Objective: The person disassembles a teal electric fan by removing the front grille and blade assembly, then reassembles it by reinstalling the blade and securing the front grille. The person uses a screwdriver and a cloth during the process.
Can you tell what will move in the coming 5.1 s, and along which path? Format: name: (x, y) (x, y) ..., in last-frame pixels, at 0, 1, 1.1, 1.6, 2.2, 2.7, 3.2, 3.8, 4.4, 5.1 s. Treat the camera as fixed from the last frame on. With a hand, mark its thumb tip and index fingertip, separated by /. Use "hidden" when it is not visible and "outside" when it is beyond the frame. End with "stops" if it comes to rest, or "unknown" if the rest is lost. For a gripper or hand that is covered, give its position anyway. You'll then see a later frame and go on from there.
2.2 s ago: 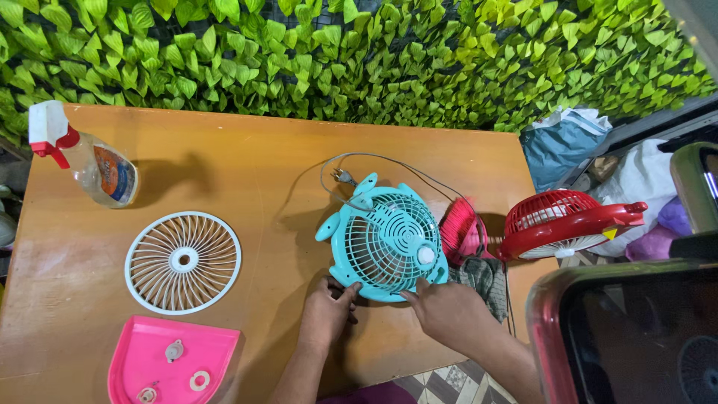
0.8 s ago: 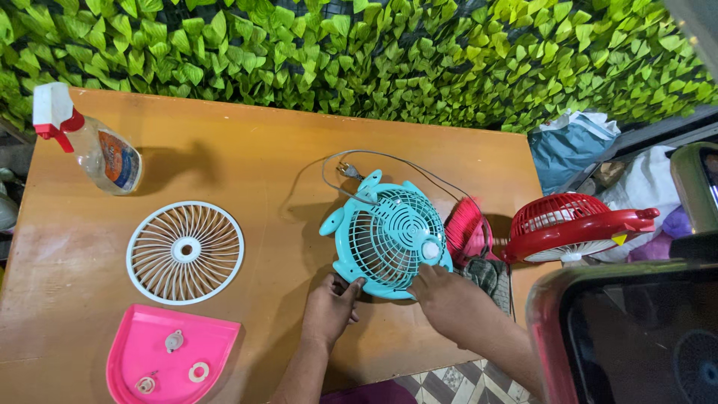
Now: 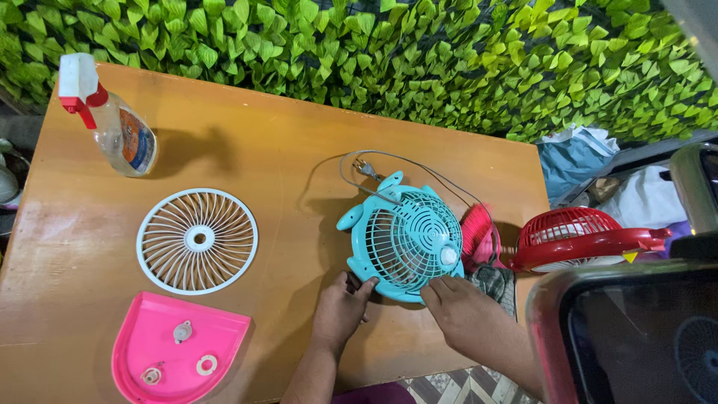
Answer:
teal penguin-shaped fan: (406, 242) (407, 245) (407, 244) (407, 246) (405, 245) (393, 244) (401, 237) (416, 235) (368, 270) (355, 271)
yellow and black screwdriver: hidden hidden hidden hidden (525, 318) hidden hidden hidden (467, 319) (467, 319)
left hand: (376, 282)/(361, 295) (379, 282)/(364, 297) (378, 282)/(364, 297) (378, 284)/(364, 297) (371, 281)/(358, 295) (345, 294)/(345, 295) (317, 319)/(320, 316) (364, 317)/(347, 293) (365, 335)/(338, 316) (292, 322)/(273, 309)
right hand: (446, 315)/(436, 301) (435, 307)/(439, 291) (441, 310)/(440, 295) (433, 309)/(442, 297) (517, 318)/(525, 311) (446, 302)/(445, 295) (458, 269)/(450, 266) (457, 281)/(476, 259) (401, 369)/(400, 346) (425, 286)/(414, 275)

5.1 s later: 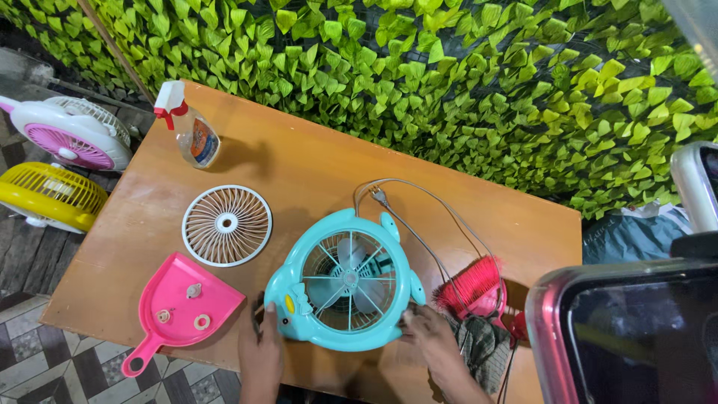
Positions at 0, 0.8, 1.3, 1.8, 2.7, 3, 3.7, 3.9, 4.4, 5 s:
small gray plastic hub cap: (194, 291) (194, 291) (194, 291) (194, 291) (194, 291) (195, 287) (359, 277) stops
left hand: (274, 307)/(267, 295) (198, 328)/(191, 322) (223, 272)/(189, 252) (141, 303)/(133, 298) (195, 310)/(184, 287) (197, 297)/(186, 289) (364, 281)/(354, 278) (363, 278)/(353, 277) (359, 283)/(350, 280) (354, 285)/(348, 281)
right hand: (408, 314)/(405, 302) (421, 348)/(415, 347) (409, 361)/(411, 349) (405, 365)/(410, 355) stops

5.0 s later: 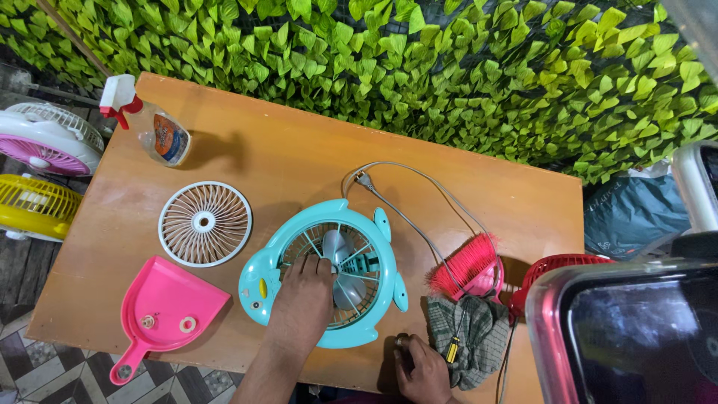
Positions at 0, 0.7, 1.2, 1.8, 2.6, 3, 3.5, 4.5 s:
yellow and black screwdriver: (453, 349) (453, 349) (453, 349) (453, 349) (453, 349) (464, 332) (499, 315) (372, 296)
left hand: (332, 280)/(326, 276) (325, 281)/(327, 269) (330, 277)/(327, 273) (323, 283)/(329, 264) (334, 283)/(327, 274) (319, 297)/(321, 275) (331, 295)/(327, 277) (325, 289)/(320, 274)
right hand: (397, 355)/(402, 341) (398, 354)/(402, 341) (397, 355)/(401, 342) (398, 355)/(401, 342) (440, 365)/(454, 351) (453, 347)/(472, 329) (503, 311)/(496, 305) (365, 298)/(375, 286)

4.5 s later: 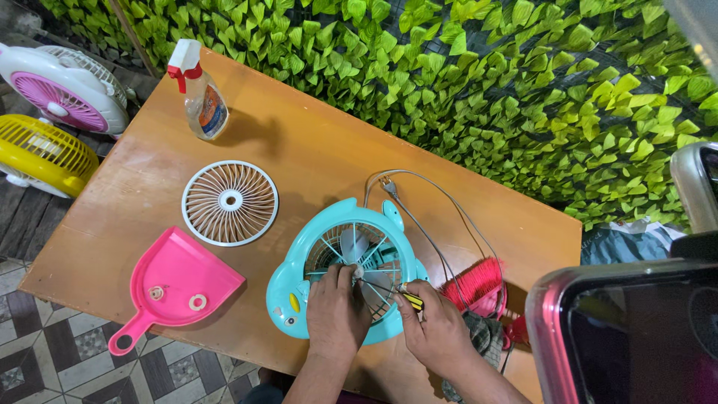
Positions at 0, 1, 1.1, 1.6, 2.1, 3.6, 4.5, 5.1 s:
right hand: (398, 300)/(408, 291) (395, 300)/(405, 292) (390, 298)/(402, 294) (358, 297)/(384, 286) (390, 294)/(398, 277) (370, 296)/(382, 278) (376, 290)/(393, 286) (366, 299)/(381, 269)

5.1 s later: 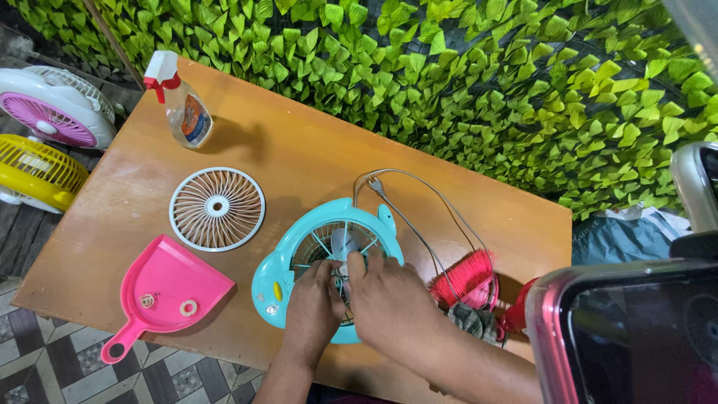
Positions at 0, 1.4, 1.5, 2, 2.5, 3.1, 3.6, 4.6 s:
yellow and black screwdriver: hidden (452, 310) (454, 310) (457, 316) (437, 296) (408, 267) (440, 287) (400, 336)
left hand: (332, 282)/(339, 266) (152, 301)/(149, 295) (150, 302)/(149, 295) (115, 301)/(127, 303) (313, 278)/(310, 272) (297, 305)/(292, 298) (293, 251)/(291, 238) (375, 328)/(376, 329)
right hand: (350, 291)/(363, 260) (461, 309)/(455, 313) (463, 309)/(455, 314) (467, 318)/(461, 314) (498, 288)/(492, 279) (393, 271)/(405, 263) (417, 295)/(435, 280) (387, 336)/(391, 321)

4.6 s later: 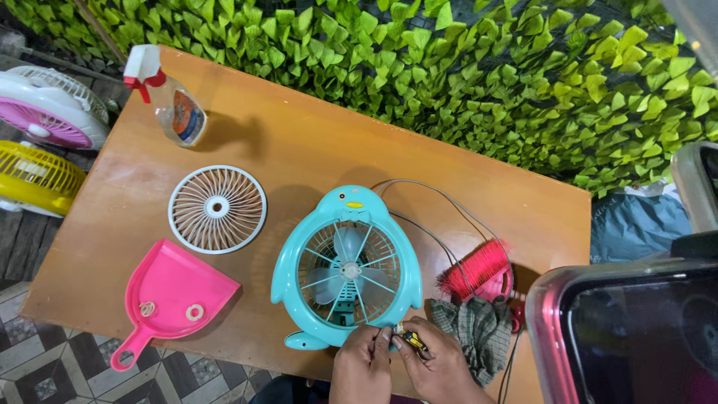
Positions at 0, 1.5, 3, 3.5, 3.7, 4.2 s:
yellow and black screwdriver: (412, 340) (386, 259) (376, 252) (372, 259) stops
left hand: (385, 332)/(386, 333) (352, 300)/(339, 263) (355, 288)/(343, 263) stops
right hand: (398, 340)/(402, 324) (370, 271)/(369, 270) (360, 267)/(367, 267) (361, 271)/(373, 268) (359, 269)/(371, 266) (358, 266)/(369, 262)

